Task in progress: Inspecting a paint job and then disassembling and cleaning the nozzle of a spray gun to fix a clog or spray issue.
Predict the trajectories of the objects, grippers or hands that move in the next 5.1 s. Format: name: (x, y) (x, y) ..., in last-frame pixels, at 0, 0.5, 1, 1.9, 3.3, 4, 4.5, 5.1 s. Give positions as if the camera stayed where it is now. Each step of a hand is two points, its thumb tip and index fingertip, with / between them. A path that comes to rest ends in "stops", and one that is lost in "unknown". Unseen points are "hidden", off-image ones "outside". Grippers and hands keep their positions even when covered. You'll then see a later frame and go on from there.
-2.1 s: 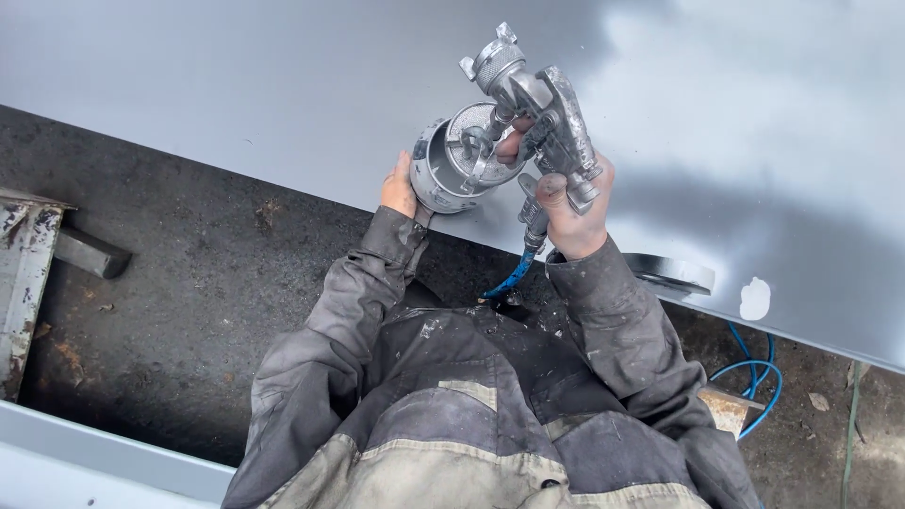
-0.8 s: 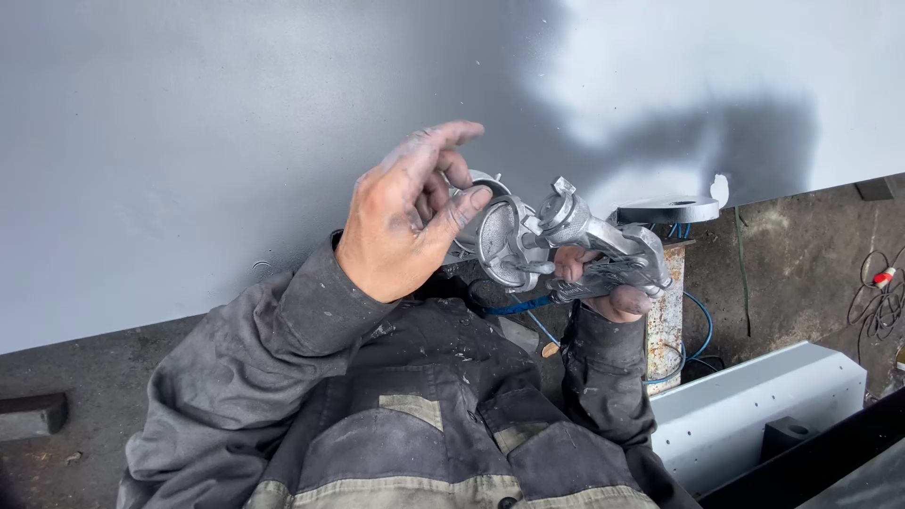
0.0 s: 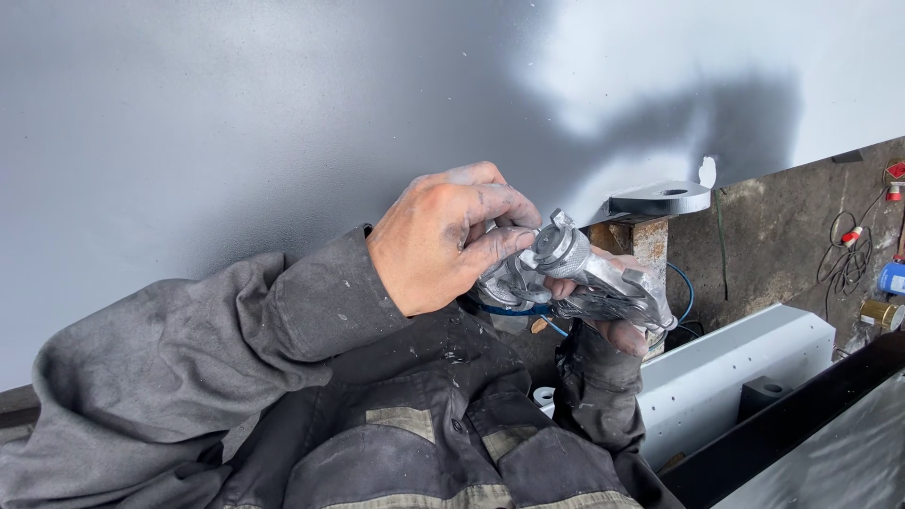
silver spray gun: (601, 283) (598, 281) (600, 284) (589, 279) (589, 271) (597, 266) (601, 267) (594, 254)
spray gun air cap: (554, 245) (553, 244) (553, 246) (539, 239) (572, 239) (583, 234) (571, 228) (570, 209)
left hand: (516, 237)/(529, 229) (516, 243)/(532, 237) (515, 250)/(516, 247) (499, 253)/(487, 146) (587, 275)/(618, 189) (572, 282)/(598, 180) (588, 236)/(574, 219) (561, 255)/(590, 164)
right hand: (645, 355)/(565, 293) (640, 360)/(565, 290) (640, 361)/(566, 288) (640, 351)/(577, 258) (580, 314)/(573, 257) (587, 309)/(584, 251) (598, 312)/(575, 245) (591, 305)/(575, 241)

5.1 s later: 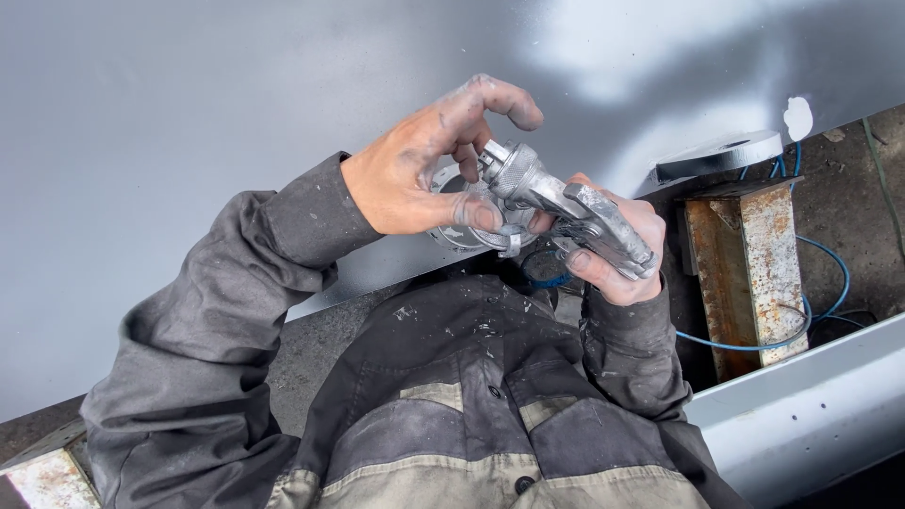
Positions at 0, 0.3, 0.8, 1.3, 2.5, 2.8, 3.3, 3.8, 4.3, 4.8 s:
silver spray gun: (573, 215) (569, 213) (558, 211) (560, 208) (534, 205) (543, 210) (549, 213) (568, 222) (571, 225) (602, 222)
spray gun air cap: (508, 167) (501, 164) (485, 154) (493, 151) (468, 153) (476, 155) (412, 159) (392, 180) (406, 200) (437, 240)
left hand: (500, 211)/(527, 121) (513, 134)/(496, 172) (480, 145)/(506, 133) (476, 179)/(520, 106) (456, 130)/(473, 160) (485, 171)/(475, 156) (354, 97)/(459, 132) (375, 165)/(417, 150) (458, 178)/(463, 178) (499, 234)/(495, 218)
right hand: (573, 266)/(555, 204) (565, 262)/(547, 202) (554, 261)/(538, 204) (559, 257)/(544, 191) (531, 252)/(517, 189) (541, 250)/(523, 191) (550, 265)/(535, 204) (577, 272)/(549, 212) (579, 281)/(573, 217) (623, 271)/(596, 216)

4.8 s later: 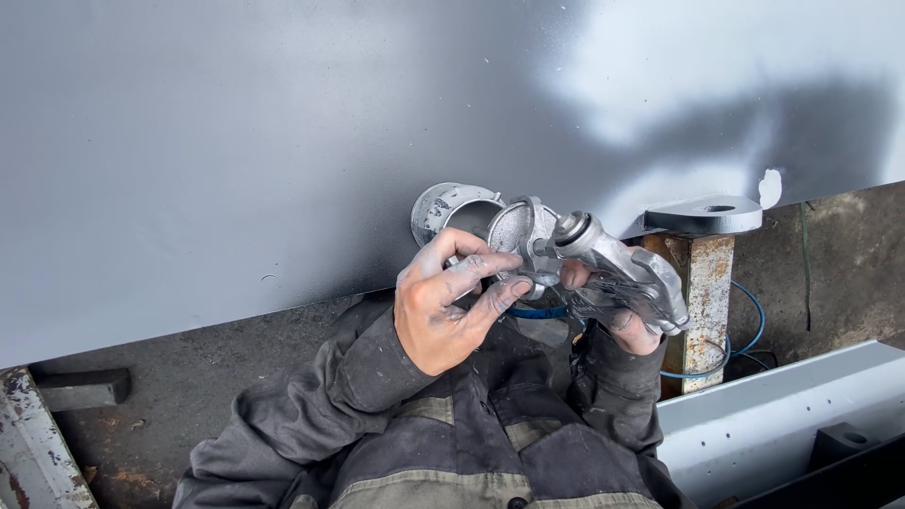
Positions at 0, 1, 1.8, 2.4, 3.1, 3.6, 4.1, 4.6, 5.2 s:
silver spray gun: (611, 269) (549, 218) (542, 233) (570, 255) (587, 253) (574, 245) (570, 241) (564, 257) (546, 270)
spray gun air cap: (455, 271) (425, 255) (426, 256) (415, 215) (422, 215) (423, 211) (382, 225) hidden hidden
left hand: (523, 277)/(521, 259) (474, 231)/(480, 212) (474, 235)/(475, 219) (465, 197)/(472, 183) (475, 197)/(481, 185) (473, 191)/(480, 185) (432, 207)/(441, 207) (454, 218)/(465, 184) (480, 212)/(505, 208)
right hand: (624, 322)/(606, 262) (526, 254)/(531, 237) (518, 264)/(516, 229) (569, 295)/(554, 256) (580, 296)/(566, 256) (563, 290)/(549, 250) (562, 282)/(543, 238) (546, 287)/(545, 260) (537, 276)/(532, 267)

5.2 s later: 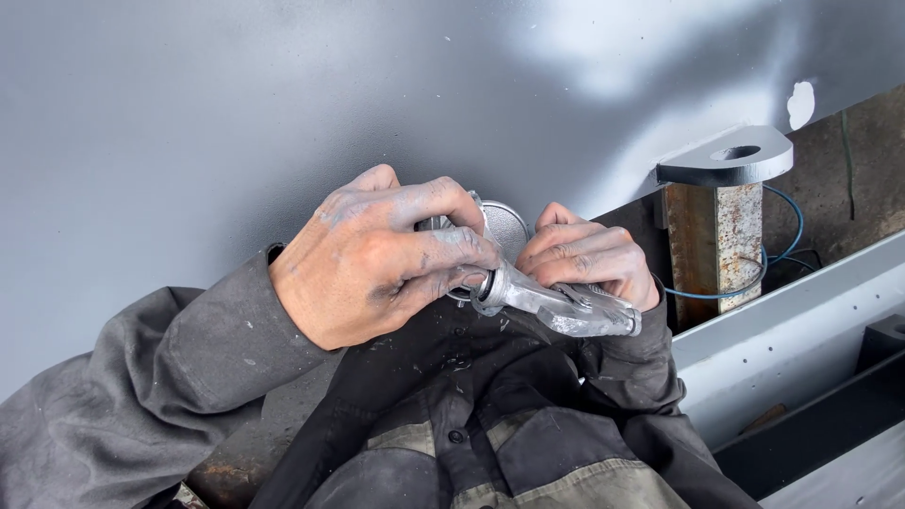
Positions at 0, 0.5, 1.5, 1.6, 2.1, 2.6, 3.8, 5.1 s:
silver spray gun: (552, 304) (549, 312) (538, 283) (522, 275) (548, 267) (535, 272) (535, 304) (536, 302)
spray gun air cap: hidden hidden (292, 326) (356, 330) (405, 335) (382, 323) (393, 330) (363, 308)
left hand: (462, 269)/(490, 266) (471, 284)/(483, 278) (258, 261)/(294, 304) (341, 287)/(355, 312) (439, 322)/(426, 324) (394, 326)/(384, 298) (414, 321)/(409, 309) (365, 292)/(384, 268)
right hand: (542, 315)/(536, 301) (542, 325)/(530, 304) (550, 347)/(521, 282) (540, 360)/(513, 279) (524, 305)/(521, 286) (518, 317)/(514, 294) (524, 352)/(519, 320) (532, 370)/(519, 290)

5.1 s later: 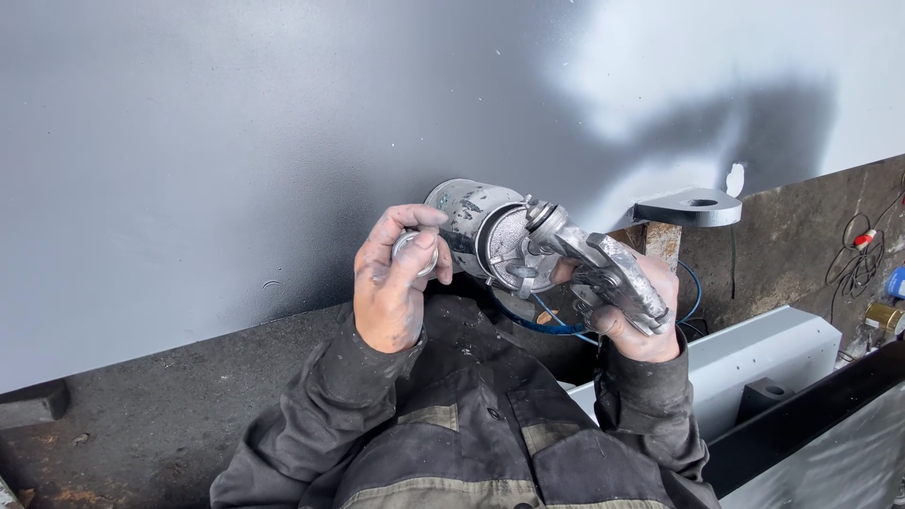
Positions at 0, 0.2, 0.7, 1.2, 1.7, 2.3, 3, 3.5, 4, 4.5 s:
silver spray gun: (591, 263) (596, 272) (663, 280) (597, 293) (588, 298) stops
spray gun air cap: (416, 253) (407, 243) (377, 269) (402, 300) (413, 270) (536, 221) (504, 208) (535, 230) (544, 231) (537, 235)
left hand: (427, 234)/(441, 218) (401, 249)/(398, 209) (359, 262)/(371, 242) (395, 290)/(408, 277) (390, 279)/(414, 241) (533, 208)/(535, 198) (491, 174)/(515, 175) (535, 214)/(535, 203) (565, 218)/(545, 209) (568, 201)/(521, 222)
right hand: (585, 322)/(570, 255) (605, 334)/(583, 255) (661, 345)/(624, 295) (595, 339)/(580, 301) (579, 347)/(573, 301) (587, 369)/(569, 287) (581, 372)/(568, 281) (577, 370)/(563, 281) (577, 367)/(564, 281) (577, 361)/(562, 280)

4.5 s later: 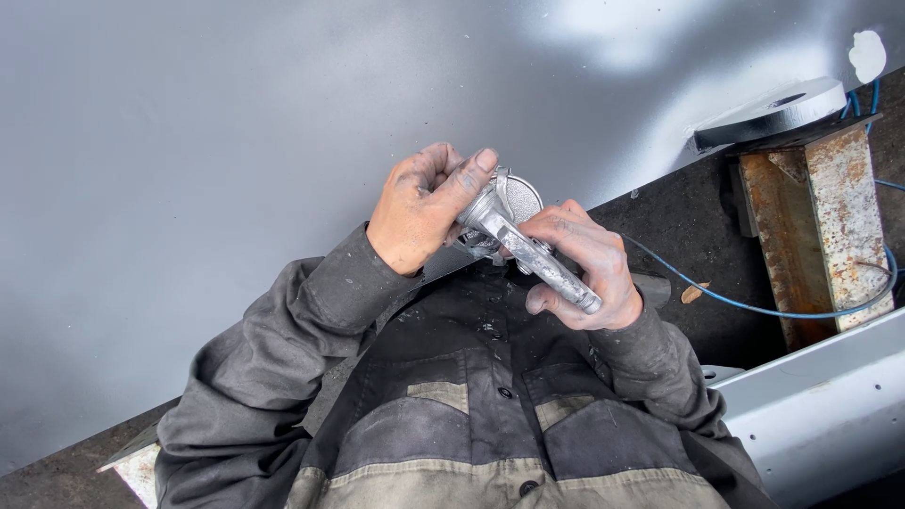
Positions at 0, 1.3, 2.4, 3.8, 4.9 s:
spray gun air cap: (475, 201) (471, 206) (476, 201) (467, 181) (480, 199)
left hand: (483, 160)/(466, 193) (466, 214)/(485, 180) (487, 264)/(471, 163) (456, 302)/(444, 194) (434, 240)/(455, 147)
right hand: (518, 315)/(508, 239) (515, 303)/(518, 238) (505, 304)/(509, 235) (504, 299)/(506, 236) (525, 290)/(514, 237)

